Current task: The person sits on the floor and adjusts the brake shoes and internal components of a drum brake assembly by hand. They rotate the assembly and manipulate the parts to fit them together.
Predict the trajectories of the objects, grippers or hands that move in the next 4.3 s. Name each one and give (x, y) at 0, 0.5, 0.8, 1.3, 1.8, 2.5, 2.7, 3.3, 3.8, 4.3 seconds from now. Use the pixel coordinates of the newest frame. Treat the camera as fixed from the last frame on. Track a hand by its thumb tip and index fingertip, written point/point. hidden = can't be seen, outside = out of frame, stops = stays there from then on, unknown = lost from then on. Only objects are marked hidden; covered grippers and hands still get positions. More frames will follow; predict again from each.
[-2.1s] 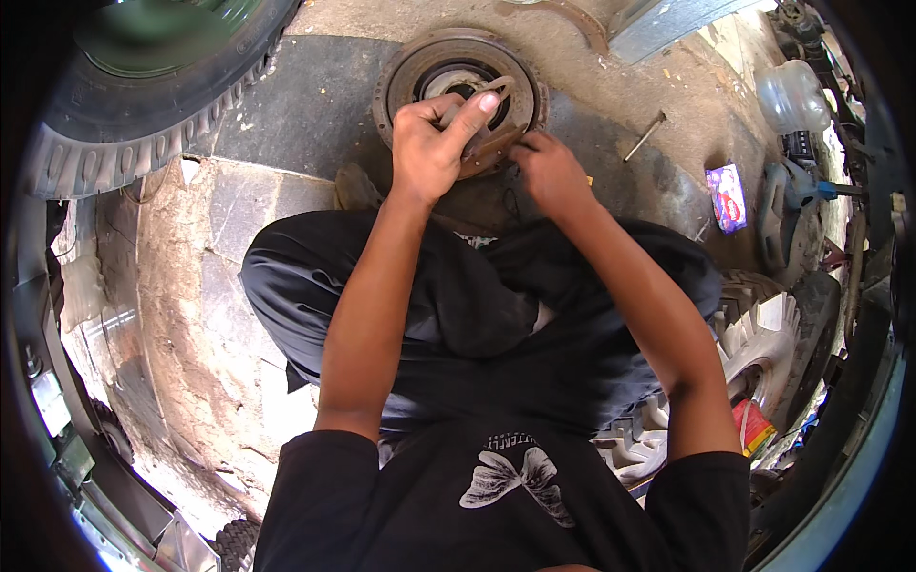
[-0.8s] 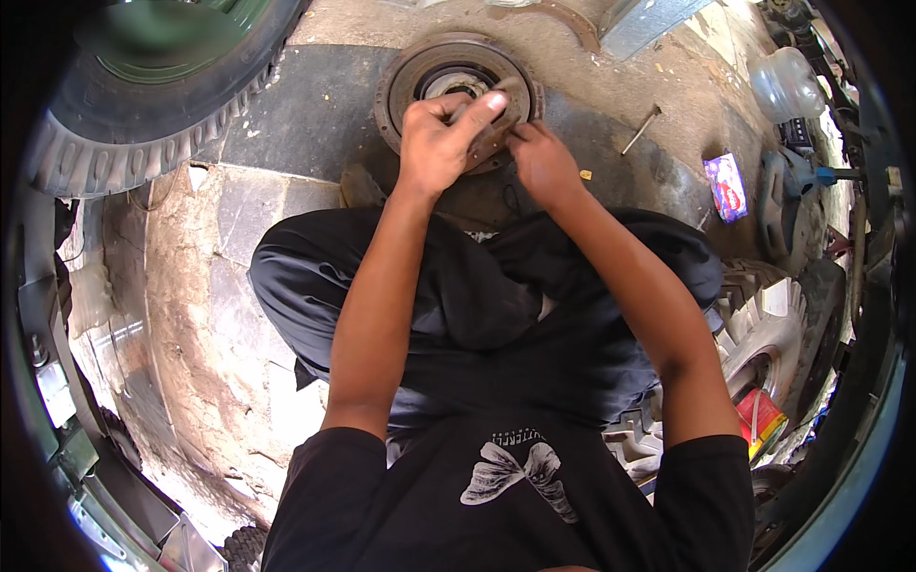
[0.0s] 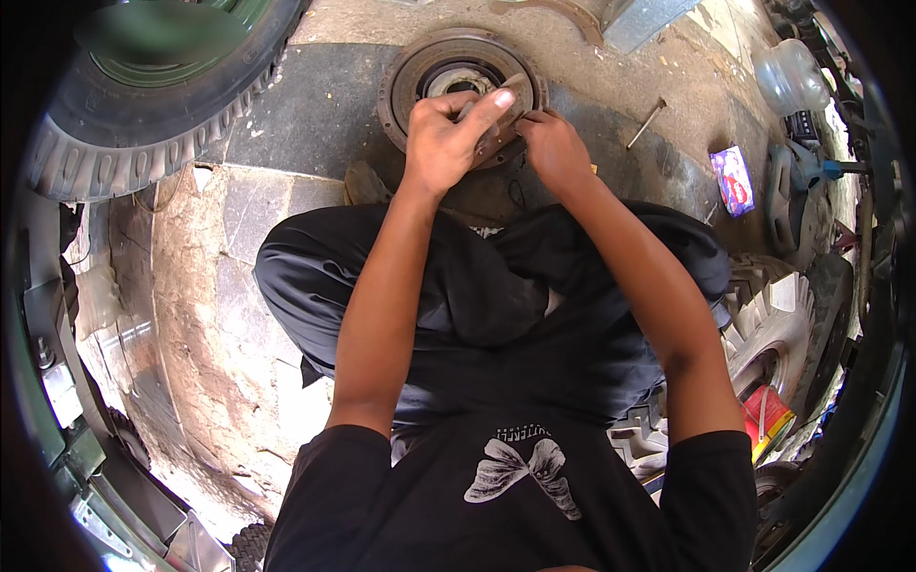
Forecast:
rusty curved brake shoe with ring end: (495, 137) (491, 140) (494, 139) (490, 144) (496, 145) (456, 151) (457, 158) (453, 149) (461, 144) (461, 140)
small folded piece of sandpaper: hidden hidden hidden hidden hidden (597, 63) (591, 63) (547, 77) (484, 132) hidden
left hand: (507, 95)/(493, 133) (505, 94)/(490, 135) (504, 93)/(489, 134) (503, 91)/(490, 135) (496, 90)/(489, 132) (290, 105)/(374, 120) (265, 119)/(357, 126) (293, 120)/(377, 124) (373, 97)/(417, 100) (388, 98)/(426, 103)
right hand: (523, 145)/(513, 136) (521, 145)/(514, 140) (523, 139)/(514, 134) (519, 142)/(515, 138) (517, 145)/(516, 143) (604, 64)/(594, 64) (607, 65)/(592, 63) (539, 70)/(537, 71) (486, 139)/(485, 128) (477, 159)/(473, 148)

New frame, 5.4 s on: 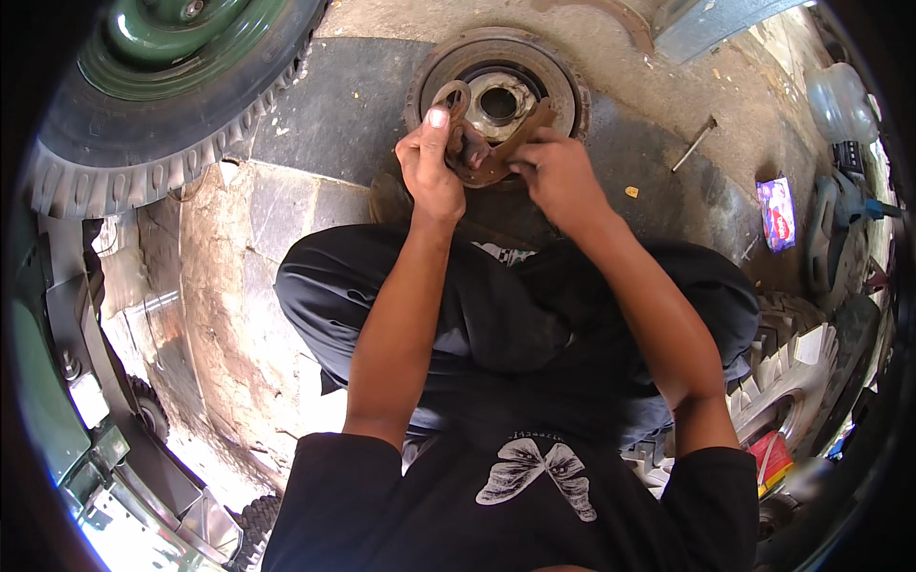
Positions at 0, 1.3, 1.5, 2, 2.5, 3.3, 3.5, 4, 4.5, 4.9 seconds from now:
rusty curved brake shoe with ring end: (494, 166) (493, 166) (488, 165) (489, 164) (487, 165) (494, 168) (494, 171) (496, 165) (527, 170) (522, 166)
small folded piece of sandpaper: hidden hidden hidden hidden hidden hidden hidden (526, 145) (573, 84) (546, 95)
left hand: (418, 111)/(468, 129) (412, 105)/(462, 122) (405, 106)/(459, 124) (405, 103)/(455, 123) (388, 103)/(453, 127) (383, 110)/(450, 127) (380, 109)/(447, 129) (379, 104)/(449, 122) (355, 146)/(472, 136) (393, 112)/(474, 113)
right hand: (513, 172)/(510, 163) (520, 172)/(510, 166) (516, 175)/(507, 171) (508, 173)/(508, 165) (510, 173)/(506, 164) (507, 183)/(504, 174) (512, 177)/(508, 175) (524, 143)/(525, 135) (577, 85)/(573, 82) (551, 99)/(547, 90)

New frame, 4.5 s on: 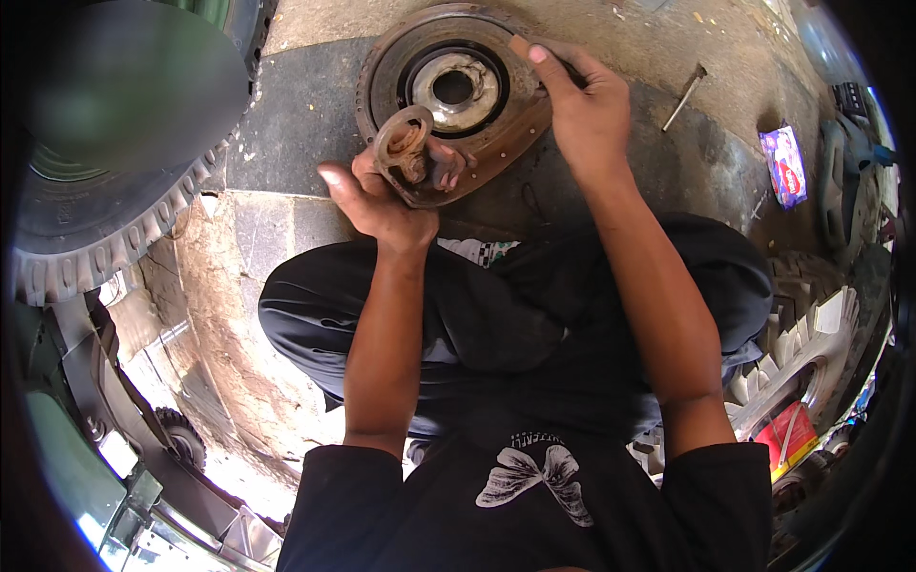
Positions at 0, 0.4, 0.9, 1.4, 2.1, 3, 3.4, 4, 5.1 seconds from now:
rusty curved brake shoe with ring end: (484, 160) (478, 157) (442, 166) (456, 148) (460, 152) (461, 145) (457, 152) (460, 153) (465, 152)
small folded piece of sandpaper: (527, 50) (497, 69) (450, 152) (415, 176) (424, 188) (411, 182) (431, 186) (436, 188) (424, 191)
left hand: (292, 176)/(418, 134) (321, 132)/(416, 107) (312, 121)/(373, 114) (314, 129)/(378, 121) (305, 133)/(367, 126) (308, 126)/(367, 122) (312, 128)/(373, 129) (318, 121)/(375, 120) (311, 129)/(378, 118)
right hand: (530, 51)/(528, 48) (503, 72)/(499, 63) (464, 164)/(450, 143) (434, 189)/(421, 171) (439, 192)/(430, 179) (428, 189)/(421, 178) (438, 193)/(433, 181) (443, 190)/(438, 178) (445, 197)/(438, 188)

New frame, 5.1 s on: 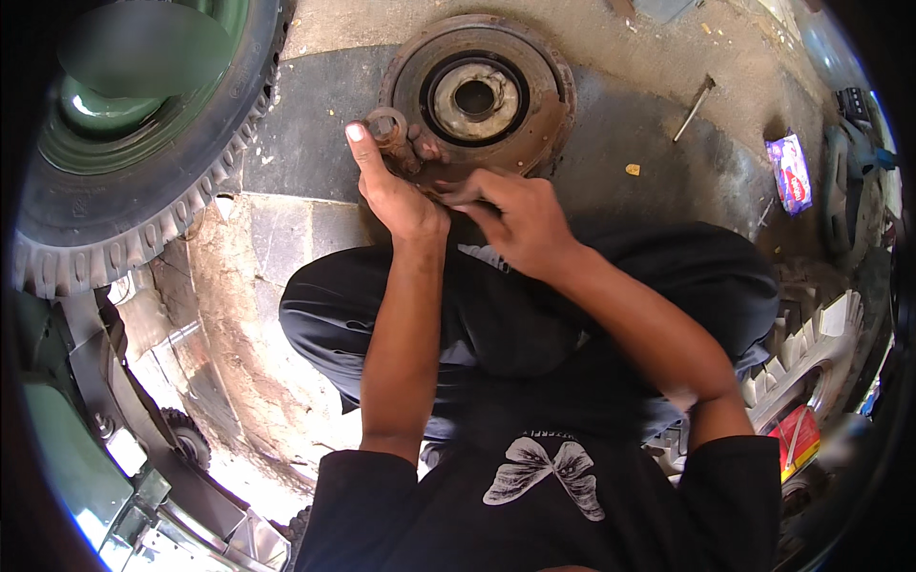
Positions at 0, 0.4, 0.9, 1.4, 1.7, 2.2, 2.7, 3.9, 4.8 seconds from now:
rusty curved brake shoe with ring end: (487, 163) (483, 166) (471, 173) (477, 157) (507, 116) (515, 130) (481, 143) (481, 201) (477, 199)
small folded piece of sandpaper: (448, 200) (459, 202) (471, 151) (532, 112) (580, 76) (626, 78) (571, 77) (493, 145) (505, 169)
left hand: (339, 136)/(403, 128) (333, 143)/(398, 132) (348, 142)/(395, 128) (385, 118)/(423, 142) (479, 151)/(467, 167) (571, 224)/(553, 215) (384, 131)/(414, 150) (429, 154)/(430, 155) (415, 147)/(444, 176)
right hand: (468, 206)/(462, 197) (463, 209)/(457, 196) (483, 152)/(475, 134) (496, 115)/(510, 112) (542, 72)/(557, 70) (600, 63)/(609, 56) (560, 72)/(551, 71) (459, 153)/(456, 141) (490, 185)/(490, 166)

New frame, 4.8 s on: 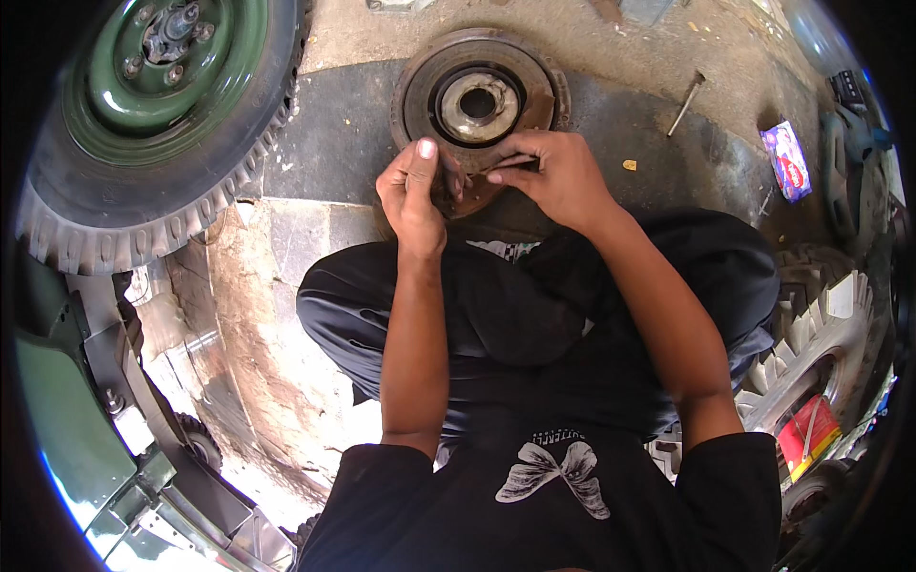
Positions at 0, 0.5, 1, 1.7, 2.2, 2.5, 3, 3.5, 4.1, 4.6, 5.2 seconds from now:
rusty curved brake shoe with ring end: (482, 187) (497, 165) (501, 155) (507, 153) (508, 154) (509, 150) (503, 156) (495, 160) (492, 157) stops
left hand: (425, 140)/(453, 168) (445, 140)/(469, 177) (458, 147)/(480, 183) (458, 149)/(482, 182) (453, 149)/(479, 181) (454, 147)/(474, 186) (440, 147)/(470, 177) (430, 141)/(462, 174) (435, 133)/(463, 168) stops
right hand: (495, 178)/(496, 161) (505, 188)/(508, 170) (511, 183)/(516, 170) (506, 184)/(512, 169) (506, 179)/(511, 163) (506, 180)/(510, 163) (505, 184)/(504, 168) (501, 178)/(499, 159) stops

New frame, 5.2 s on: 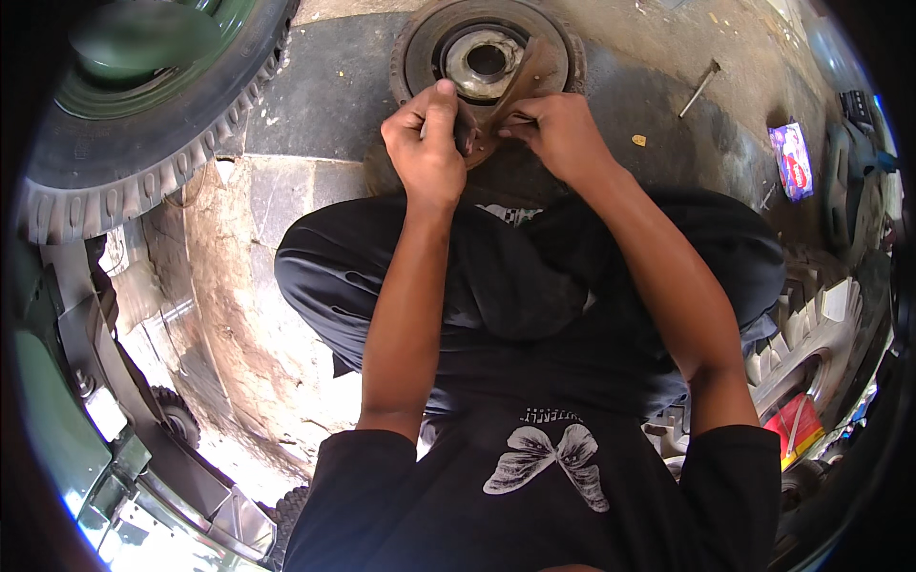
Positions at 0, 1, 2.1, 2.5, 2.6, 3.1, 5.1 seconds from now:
rusty curved brake shoe with ring end: (505, 109) (505, 107) (509, 107) (505, 113) (506, 114) (507, 111) (537, 138)
small folded piece of sandpaper: (517, 122) (520, 113) (501, 131) (545, 94) (560, 69) (536, 108) hidden
left hand: (438, 80)/(464, 126) (437, 83)/(462, 127) (430, 87)/(458, 125) (437, 86)/(463, 124) (444, 87)/(469, 124) (436, 83)/(466, 121) (346, 100)/(432, 98)
right hand: (501, 139)/(498, 125) (491, 136)/(504, 124) (489, 137)/(499, 126) (516, 102)/(521, 104) (525, 76)/(526, 78) (522, 113)/(526, 94) (636, 41)/(620, 33)

